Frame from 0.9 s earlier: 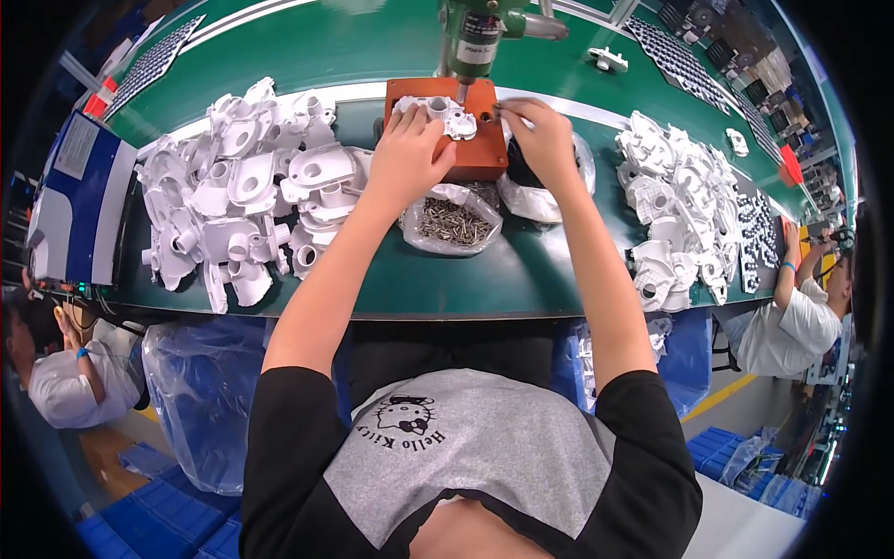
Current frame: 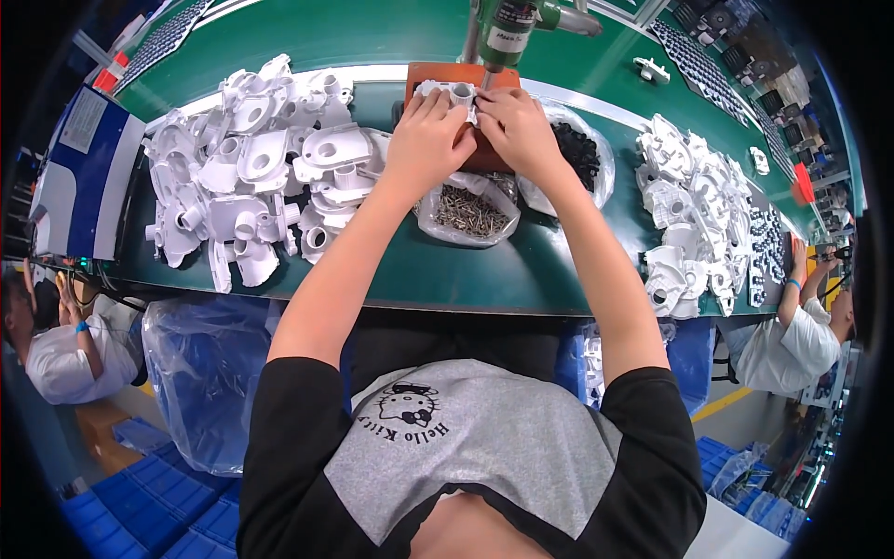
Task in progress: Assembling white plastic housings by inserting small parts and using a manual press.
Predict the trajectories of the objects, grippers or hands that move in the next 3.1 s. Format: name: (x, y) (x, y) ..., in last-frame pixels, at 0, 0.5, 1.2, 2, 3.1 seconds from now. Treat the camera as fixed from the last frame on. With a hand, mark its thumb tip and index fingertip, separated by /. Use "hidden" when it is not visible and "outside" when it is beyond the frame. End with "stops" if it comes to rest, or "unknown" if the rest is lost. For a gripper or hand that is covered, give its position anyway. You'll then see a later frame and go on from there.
right hand: (481, 109)/(482, 104) (459, 228)/(465, 224) (463, 227)/(467, 221) (505, 99)/(506, 98) (484, 95)/(490, 93)

